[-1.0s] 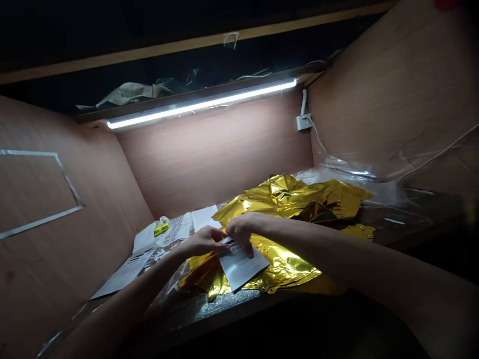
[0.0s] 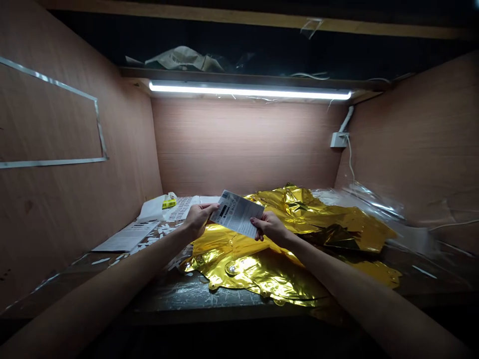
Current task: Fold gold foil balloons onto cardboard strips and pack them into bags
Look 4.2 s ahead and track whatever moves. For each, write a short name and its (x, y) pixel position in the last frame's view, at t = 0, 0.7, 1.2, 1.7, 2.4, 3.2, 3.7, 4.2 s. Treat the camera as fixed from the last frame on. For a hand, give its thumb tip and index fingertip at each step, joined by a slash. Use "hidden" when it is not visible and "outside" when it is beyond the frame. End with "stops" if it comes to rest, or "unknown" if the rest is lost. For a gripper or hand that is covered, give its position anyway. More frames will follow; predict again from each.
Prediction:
printed card with folded gold balloon: (237, 214) (239, 222) (238, 226) (241, 224) (256, 199) (255, 202) (265, 207) (255, 205)
left hand: (222, 205)/(222, 207) (224, 217)/(229, 215) (222, 224)/(226, 223) (221, 220)/(226, 220) (208, 217)/(203, 219) (207, 205)/(203, 206) unknown
right hand: (246, 220)/(253, 227) (252, 230)/(261, 237) (252, 231)/(259, 237) (254, 230)/(260, 233) (264, 208)/(268, 214) (262, 211)/(266, 218) (270, 215)/(270, 217) (262, 215)/(269, 221)

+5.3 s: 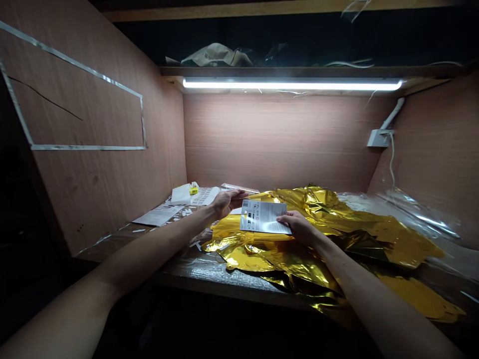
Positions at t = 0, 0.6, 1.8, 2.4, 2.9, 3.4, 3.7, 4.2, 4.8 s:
printed card with folded gold balloon: (265, 216) (266, 211) (272, 203) (276, 201) (276, 201) (276, 200) (276, 199) (266, 198) (268, 196)
clear plastic bag: (239, 190) (238, 187) (242, 193) (243, 187) (243, 185) (243, 183) (245, 183) (240, 180) (244, 178)
left hand: (241, 189)/(244, 191) (242, 192)/(247, 192) (250, 201)/(254, 199) (260, 212)/(263, 201) (260, 208)/(264, 200) (260, 208)/(263, 200) (260, 203)/(263, 200) (250, 198)/(253, 196) (244, 188)/(249, 189)
right hand: (277, 220)/(281, 221) (277, 217)/(282, 220) (281, 206)/(284, 211) (279, 208)/(280, 209) (279, 207)/(279, 208) (279, 207)/(279, 208) (278, 207)/(278, 207) (281, 205)/(281, 210) (284, 203)/(284, 209)

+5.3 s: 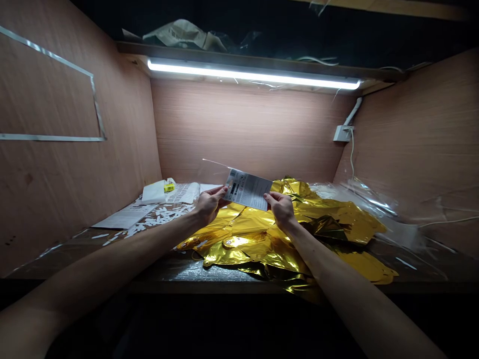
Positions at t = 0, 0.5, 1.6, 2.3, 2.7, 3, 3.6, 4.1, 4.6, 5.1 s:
printed card with folded gold balloon: (248, 189) (251, 192) (246, 190) (245, 191) (242, 192) (243, 191) (236, 191) (235, 190) (234, 189) (243, 188)
clear plastic bag: (218, 176) (216, 183) (226, 172) (230, 175) (227, 175) (228, 174) (222, 184) (226, 184) (228, 185) (237, 184)
left hand: (227, 188)/(229, 187) (238, 202)/(238, 188) (231, 193)/(235, 190) (240, 197)/(240, 197) (239, 198)/(237, 199) (239, 206)/(239, 201) (223, 184)/(224, 180) (225, 184)/(227, 181) (226, 184)/(227, 182) (224, 183)/(228, 186)
right hand: (263, 194)/(263, 198) (258, 198)/(260, 196) (249, 202)/(248, 203) (244, 204)/(244, 207) (242, 207)/(241, 209) (245, 204)/(245, 208) (253, 198)/(254, 206) (250, 198)/(254, 208) (252, 196)/(254, 205) (258, 194)/(259, 200)

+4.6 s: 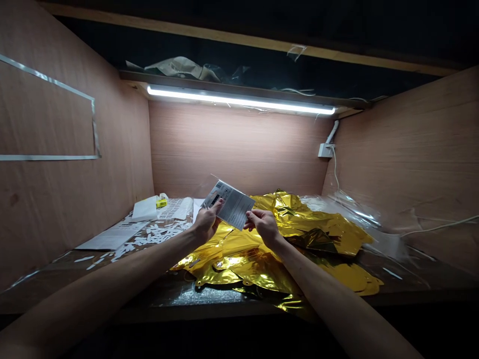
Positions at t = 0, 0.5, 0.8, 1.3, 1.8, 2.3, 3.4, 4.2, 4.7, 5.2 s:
printed card with folded gold balloon: (228, 204) (237, 203) (238, 203) (238, 203) (234, 202) (229, 205) (231, 212) (230, 201) (245, 206) (255, 209)
clear plastic bag: (222, 200) (231, 200) (233, 201) (234, 199) (231, 200) (229, 205) (231, 212) (230, 201) (245, 206) (255, 209)
left hand: (220, 199)/(222, 198) (218, 199)/(222, 202) (218, 198)/(221, 201) (220, 198)/(224, 200) (220, 201)/(221, 201) (233, 210)/(231, 208) (214, 205)/(215, 205) (234, 206)/(227, 200) (250, 210)/(249, 209) (260, 212)/(260, 211)
right hand: (246, 211)/(248, 220) (252, 209)/(253, 215) (246, 211)/(249, 217) (247, 210)/(249, 218) (249, 209)/(250, 214) (246, 211)/(246, 216) (246, 218)/(247, 222) (244, 214)/(243, 218) (273, 193)/(268, 192) (322, 194)/(318, 194)

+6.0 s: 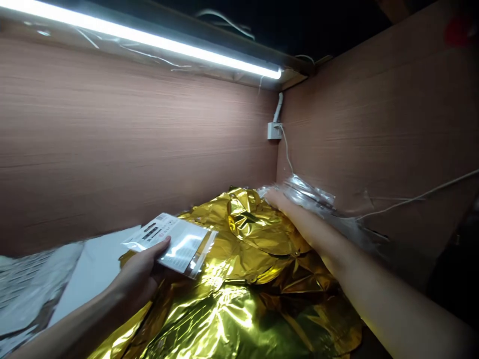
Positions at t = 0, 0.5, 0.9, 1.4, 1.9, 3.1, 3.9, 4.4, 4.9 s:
printed card with folded gold balloon: (171, 242) (112, 286) outside outside outside outside outside (94, 344) outside
clear plastic bag: (174, 243) (116, 286) outside outside outside outside outside (96, 350) outside
thin white straw: hidden (235, 201) outside (157, 339) (152, 355) hidden hidden hidden hidden
left hand: (171, 241)/(172, 236) (113, 281)/(117, 272) (48, 347)/(70, 328) outside/(70, 343) outside outside outside outside outside
right hand: (264, 203)/(265, 197) (241, 191)/(246, 188) outside/(192, 305) (191, 335)/(209, 293) outside/(177, 335) outside outside unknown

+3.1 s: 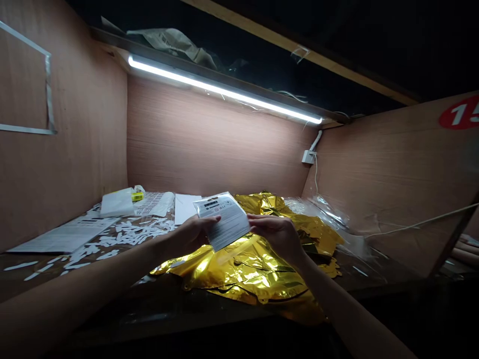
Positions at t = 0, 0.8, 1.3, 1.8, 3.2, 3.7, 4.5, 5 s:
printed card with folded gold balloon: (223, 220) (232, 218) (221, 210) (228, 239) (214, 221) (77, 231) (80, 228) (80, 228)
clear plastic bag: (223, 220) (232, 220) (221, 212) (228, 239) (214, 221) (77, 231) (80, 228) (80, 228)
gold foil balloon: hidden hidden hidden hidden (252, 263) (252, 263) (253, 248) (249, 249)
left hand: (223, 220)/(228, 219) (229, 241)/(230, 240) (219, 232)/(218, 231) (225, 238)/(211, 250) (220, 243)/(220, 211) (70, 223)/(54, 213) (229, 239)/(225, 234) (223, 243)/(225, 241)
right hand: (251, 229)/(249, 220) (222, 255)/(224, 256) unknown

